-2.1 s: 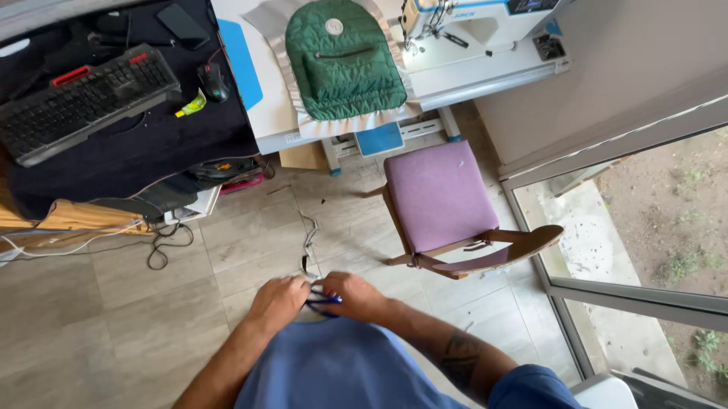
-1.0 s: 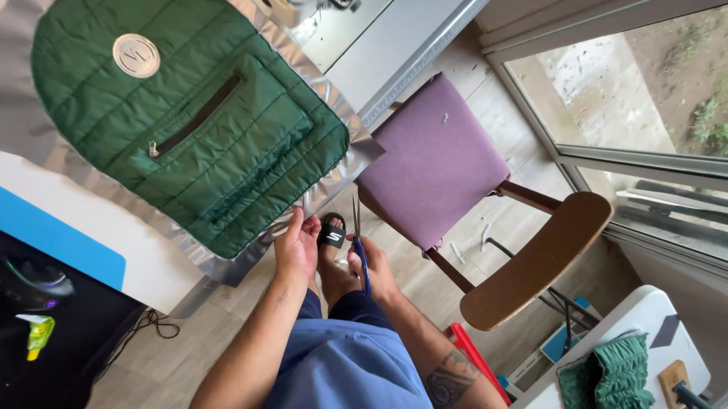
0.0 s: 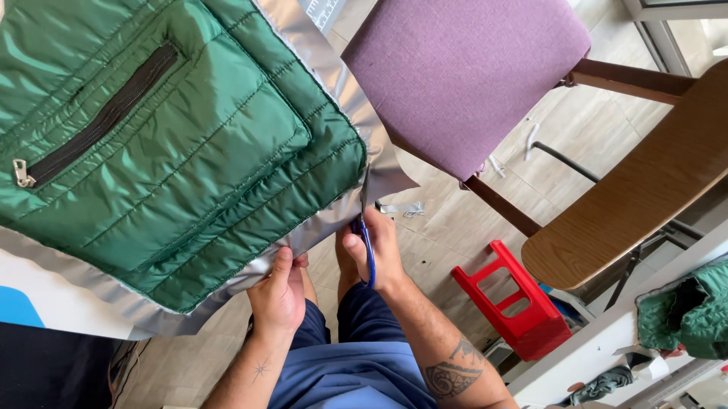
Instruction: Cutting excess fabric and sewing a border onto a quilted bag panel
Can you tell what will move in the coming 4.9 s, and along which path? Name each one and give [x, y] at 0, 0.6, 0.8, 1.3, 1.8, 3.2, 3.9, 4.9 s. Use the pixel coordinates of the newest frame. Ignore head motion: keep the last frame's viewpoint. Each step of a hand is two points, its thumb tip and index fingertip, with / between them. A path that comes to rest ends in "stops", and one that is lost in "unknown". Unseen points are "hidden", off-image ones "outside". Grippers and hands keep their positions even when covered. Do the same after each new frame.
green quilted bag panel with silver lining: [131, 127] [118, 123] [118, 124] [122, 134] [120, 136] [139, 165] [149, 173] [174, 194]
blue-handled scissors: [363, 219] [354, 230] [358, 246] [357, 231] [358, 233] [366, 229] [365, 235] [363, 235]
left hand: [286, 245]/[273, 236] [263, 265]/[250, 248] [257, 269]/[241, 245] [253, 280]/[232, 250] [246, 284]/[229, 256] [264, 299]/[253, 271] [264, 286]/[240, 259] [267, 312]/[242, 280]
right hand: [346, 238]/[350, 236] [345, 246]/[341, 254] [353, 267]/[353, 270] [351, 248]/[352, 251] [356, 257]/[348, 251] [354, 245]/[369, 240] [354, 249]/[359, 245] [348, 246]/[361, 246]

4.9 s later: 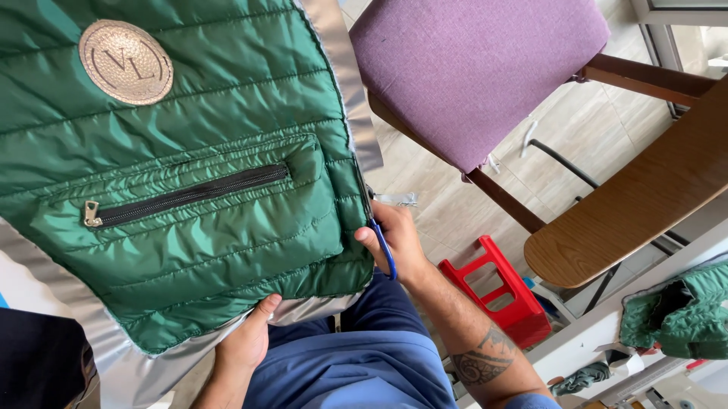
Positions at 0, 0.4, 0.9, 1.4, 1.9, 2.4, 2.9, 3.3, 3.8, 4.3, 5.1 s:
green quilted bag panel with silver lining: [184, 184] [193, 190] [197, 192] [202, 194] [206, 196] [211, 202] [210, 206] [212, 206] [209, 209] [213, 213] [210, 220]
blue-handled scissors: [373, 222] [370, 214] [369, 215] [370, 213] [373, 207] [377, 200] [378, 191] [383, 187] [388, 184] [391, 179] [395, 179]
left hand: [276, 296]/[250, 265] [273, 302]/[252, 274] [268, 305]/[246, 276] [262, 308]/[244, 281] [255, 314]/[240, 286] [250, 320]/[235, 293] [235, 323]/[209, 301] [229, 326]/[199, 294] [213, 326]/[194, 357] [198, 327]/[203, 335] [167, 380]/[179, 346]
right hand: [360, 233]/[371, 232] [358, 227]/[362, 224] [359, 225]/[365, 228] [359, 223]/[362, 226] [360, 214]/[372, 225] [363, 206]/[372, 214] [367, 202]/[377, 203] [374, 200]/[380, 202] [379, 203]/[388, 200] [379, 194]/[398, 199] [381, 194]/[399, 195]

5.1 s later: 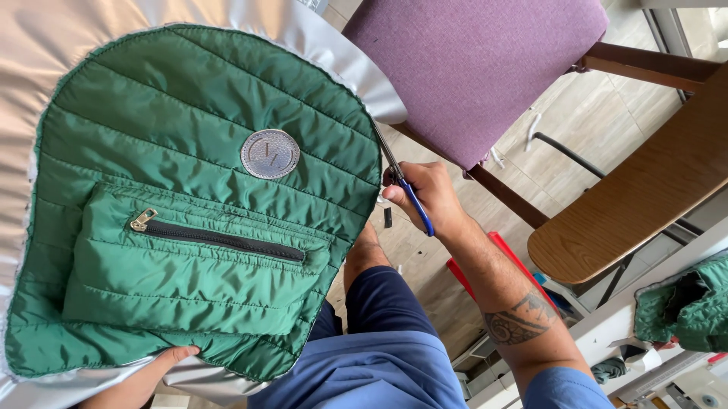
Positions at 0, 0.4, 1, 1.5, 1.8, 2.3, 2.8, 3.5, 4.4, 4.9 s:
green quilted bag panel with silver lining: [218, 225] [227, 229] [222, 226] [217, 227] [178, 217] [98, 157] [99, 156] [104, 160] [127, 177] [136, 182]
blue-handled scissors: [399, 177] [400, 172] [401, 168] [399, 163] [391, 165] [351, 198] [350, 192] [354, 195] [367, 191] [368, 192]
left hand: [182, 384]/[193, 351] [172, 405]/[189, 352] outside/[174, 351] outside/[163, 353] [93, 408]/[100, 347] [297, 253]/[304, 231] [287, 227]/[303, 198] [284, 237]/[304, 206] [285, 260]/[305, 232] [285, 268]/[303, 242]
right hand: [385, 194]/[404, 194] [389, 185]/[403, 183] [384, 190]/[400, 182] [384, 175]/[404, 175] [374, 183]/[391, 180] [337, 207]/[339, 222] [336, 207]/[345, 211] [338, 200]/[349, 221] [353, 194]/[366, 206] [354, 197]/[365, 208]

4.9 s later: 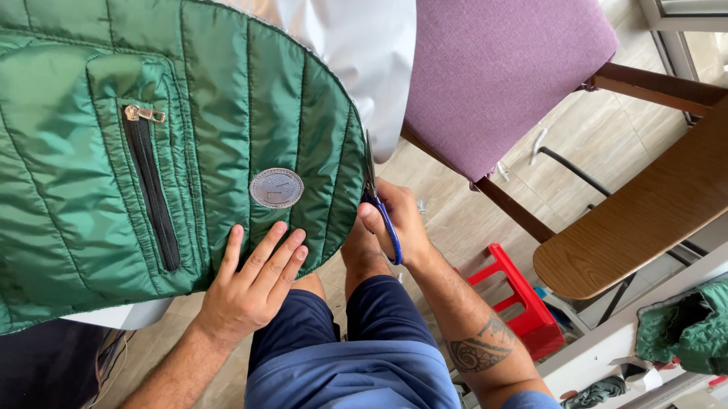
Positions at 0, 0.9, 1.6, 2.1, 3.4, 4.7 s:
green quilted bag panel with silver lining: [150, 180] [169, 187] [174, 194] [178, 196] [194, 172] [216, 192]
blue-handled scissors: [374, 198] [380, 207] [383, 207] [382, 199] [381, 197] [390, 199]
left hand: [290, 269]/[309, 245] [281, 288]/[299, 270] [264, 309]/[283, 290] [251, 316]/[277, 297] [296, 270]/[267, 250] [290, 299]/[249, 272]
right hand: [361, 202]/[371, 214] [366, 218]/[386, 228] [372, 226]/[394, 227] [375, 220]/[388, 216] [379, 217]/[386, 220] [383, 220]/[394, 214]

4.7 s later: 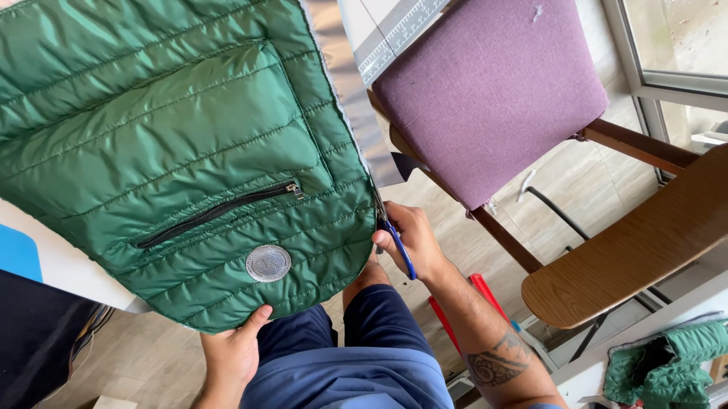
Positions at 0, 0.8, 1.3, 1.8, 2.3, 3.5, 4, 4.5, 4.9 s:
green quilted bag panel with silver lining: [210, 191] [220, 205] [229, 213] [234, 221] [237, 226] [226, 236] [217, 238] [198, 229] [172, 199]
blue-handled scissors: [384, 218] [384, 228] [385, 225] [383, 221] [383, 217] [388, 191] [391, 183] [403, 182] [389, 193]
left hand: [269, 308]/[232, 275] [264, 316]/[238, 288] [262, 321]/[242, 294] [257, 332]/[240, 302] [250, 342]/[234, 308] [213, 371]/[198, 320] [191, 374]/[179, 328] [138, 373]/[125, 325] unknown
right hand: [377, 237]/[385, 233] [375, 246]/[391, 243] [373, 240]/[390, 240] [372, 233]/[383, 235] [371, 225]/[377, 230] [374, 201]/[385, 206] [381, 197]/[389, 201] [391, 194]/[388, 187] [373, 200]/[370, 198]

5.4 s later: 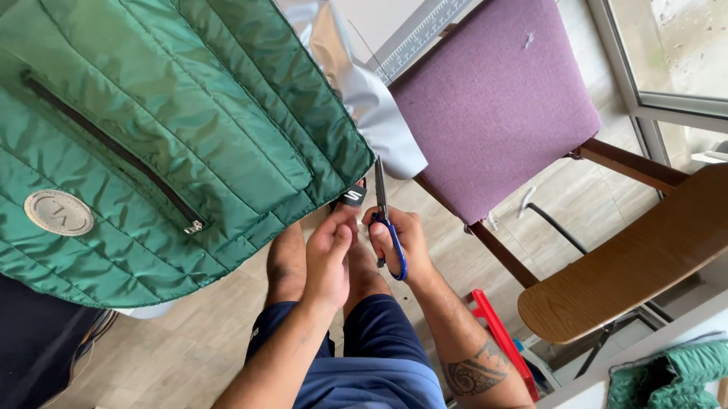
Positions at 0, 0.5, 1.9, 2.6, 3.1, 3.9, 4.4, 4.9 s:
green quilted bag panel with silver lining: [131, 142] [137, 135] [175, 161] [178, 166] [180, 163] [195, 178] [195, 180] [196, 190]
blue-handled scissors: [382, 214] [391, 210] [386, 251] [382, 248] [379, 242] [385, 224] [385, 214] [390, 205]
left hand: [348, 224]/[358, 217] [355, 169]/[352, 193] [358, 244]/[332, 212] [352, 260]/[327, 223] [350, 267]/[323, 227] [344, 284]/[324, 245] [335, 294]/[311, 251] [327, 305]/[301, 258]
right hand: [373, 225]/[364, 230] [382, 226]/[373, 224] [375, 262]/[380, 267] [370, 256]/[375, 265] [365, 250]/[372, 265] [374, 221]/[375, 236] [372, 215]/[375, 230] [374, 211]/[381, 224]

